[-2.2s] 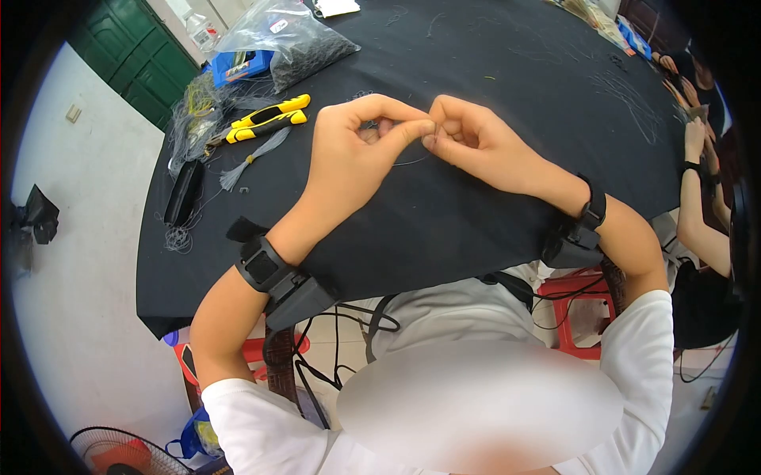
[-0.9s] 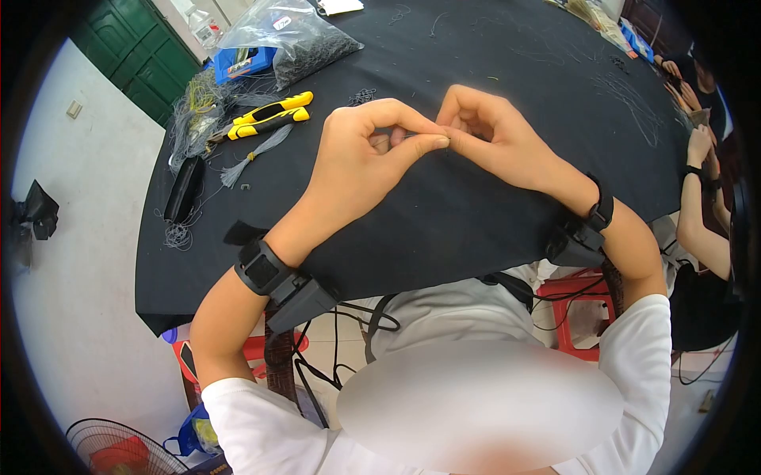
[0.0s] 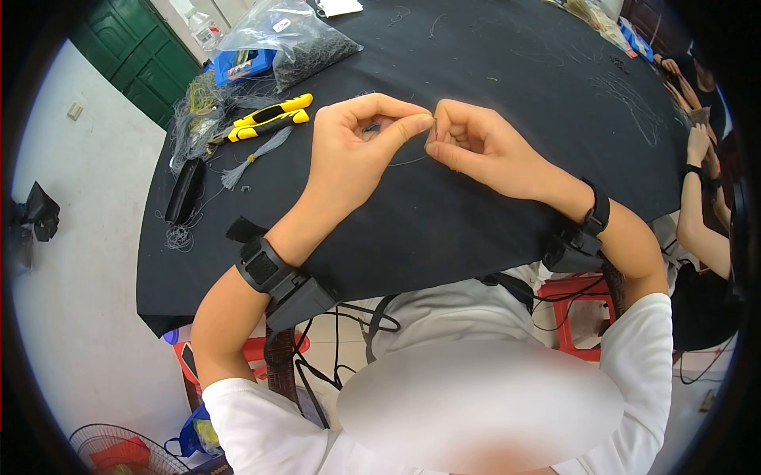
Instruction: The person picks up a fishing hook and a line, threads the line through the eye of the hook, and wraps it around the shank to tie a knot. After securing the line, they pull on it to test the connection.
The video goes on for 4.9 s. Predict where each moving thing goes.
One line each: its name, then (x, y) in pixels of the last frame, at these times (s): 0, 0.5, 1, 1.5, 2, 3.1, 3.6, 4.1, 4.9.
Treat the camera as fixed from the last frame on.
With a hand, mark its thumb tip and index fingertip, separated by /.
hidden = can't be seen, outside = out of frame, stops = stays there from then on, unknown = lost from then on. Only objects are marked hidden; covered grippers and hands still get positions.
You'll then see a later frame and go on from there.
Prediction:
thin grey fishing line: (416, 160) (417, 160) (417, 159) (418, 158) (421, 146) (416, 158) (424, 156) (416, 170) (429, 147)
small metal fishing hook: (433, 121) (433, 118) (433, 118) (436, 117) (435, 116) (426, 114) (431, 114) (418, 107) (432, 119)
left hand: (422, 122)/(424, 115) (419, 120)/(423, 113) (419, 116)/(422, 111) (422, 117)/(427, 111) (422, 119)/(425, 109) (413, 111)/(417, 108) (416, 115)/(420, 108) (408, 107)/(410, 102) (419, 117)/(421, 111)
right hand: (430, 149)/(443, 152) (431, 148)/(446, 152) (430, 148)/(445, 151) (432, 145)/(443, 147) (444, 116)/(448, 120) (445, 124)/(443, 126) (444, 112)/(443, 119) (435, 148)/(438, 152) (461, 96)/(455, 101)

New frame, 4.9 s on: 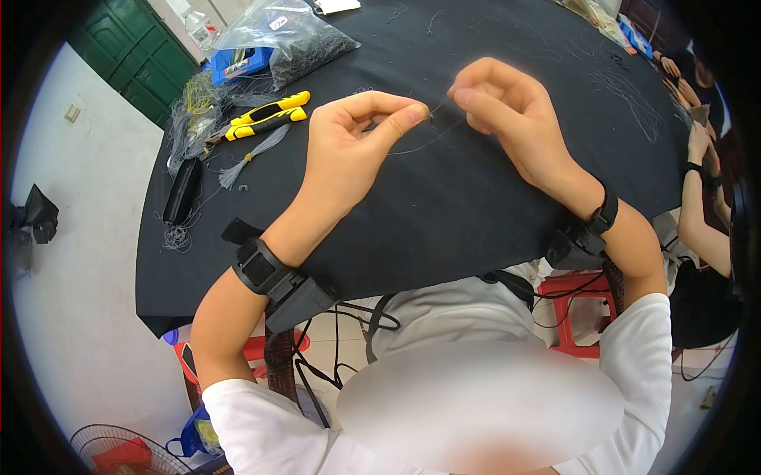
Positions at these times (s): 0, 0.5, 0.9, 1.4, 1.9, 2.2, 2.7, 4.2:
thin grey fishing line: (428, 144) (421, 174) (432, 151) (432, 146) (435, 155) (436, 156) (439, 157) (425, 177)
small metal fishing hook: (430, 115) (423, 107) (435, 119) (438, 123) (439, 122) (438, 123) (439, 130) (429, 158)
left hand: (417, 113)/(419, 107) (409, 106)/(412, 100) (422, 114)/(427, 111) (424, 120)/(429, 116) (423, 122)/(427, 114) (424, 122)/(427, 114) (425, 120)/(433, 120) (419, 110)/(427, 103)
right hand: (460, 92)/(454, 97) (434, 141)/(438, 148) (457, 92)/(450, 97) (461, 84)/(453, 88) (454, 98)/(445, 98) (452, 102)/(442, 103) (455, 97)/(446, 96) (447, 125)/(437, 132)

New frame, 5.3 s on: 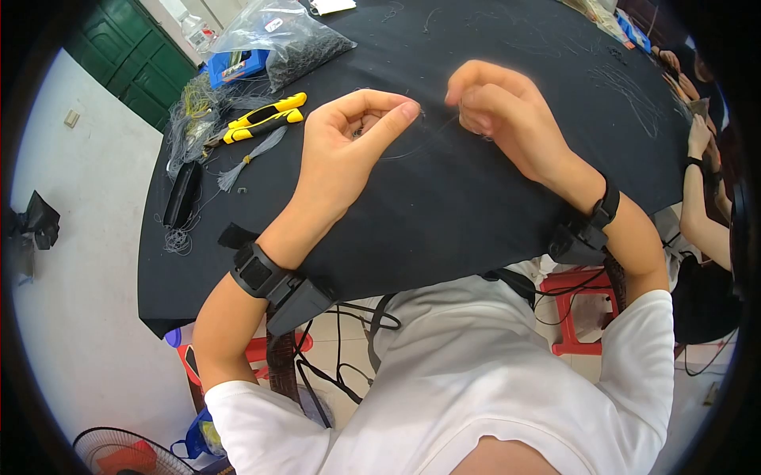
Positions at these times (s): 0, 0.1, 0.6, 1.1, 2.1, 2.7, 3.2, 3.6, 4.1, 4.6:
thin grey fishing line: (426, 141) (423, 139) (422, 149) (422, 148) (447, 104) (438, 128) (435, 90) (426, 99) (409, 134) (412, 134)
small metal fishing hook: (432, 134) (433, 132) hidden hidden (439, 130) (441, 139) (429, 122) stops
left hand: (410, 108)/(411, 109) (412, 108)/(413, 107) (422, 120)/(422, 116) (417, 122)/(416, 117) (423, 128)/(429, 121) (428, 135)/(431, 126) (417, 123)/(420, 115) (419, 120)/(425, 113) (413, 120)/(419, 109) (414, 117)/(421, 106)
right hand: (466, 97)/(450, 104) (457, 98)/(444, 102) (438, 119)/(438, 122) (439, 121)/(438, 123) (473, 88)/(449, 75) (444, 126)/(439, 124) (456, 86)/(450, 86) (449, 99)/(440, 94) (445, 103)/(436, 98) (440, 109)/(434, 104)

